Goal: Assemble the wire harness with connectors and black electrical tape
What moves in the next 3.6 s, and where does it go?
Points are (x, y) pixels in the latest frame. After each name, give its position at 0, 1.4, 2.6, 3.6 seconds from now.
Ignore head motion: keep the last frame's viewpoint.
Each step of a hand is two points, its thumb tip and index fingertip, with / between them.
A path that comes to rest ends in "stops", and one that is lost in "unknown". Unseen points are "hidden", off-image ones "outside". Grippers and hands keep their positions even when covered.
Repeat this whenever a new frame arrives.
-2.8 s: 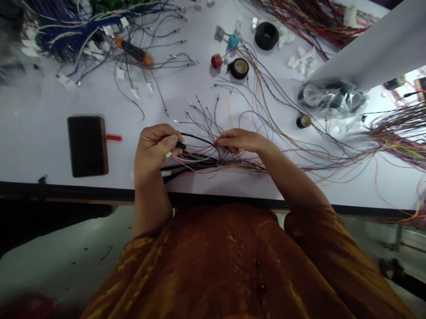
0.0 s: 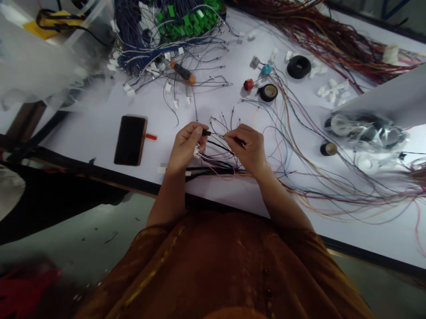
left hand: (204, 126)/(207, 131) (187, 119)/(187, 127) (225, 139)/(219, 148) (219, 138)/(213, 151)
right hand: (226, 137)/(223, 143) (195, 155)/(192, 143) (227, 151)/(222, 155) (192, 115)/(197, 118)

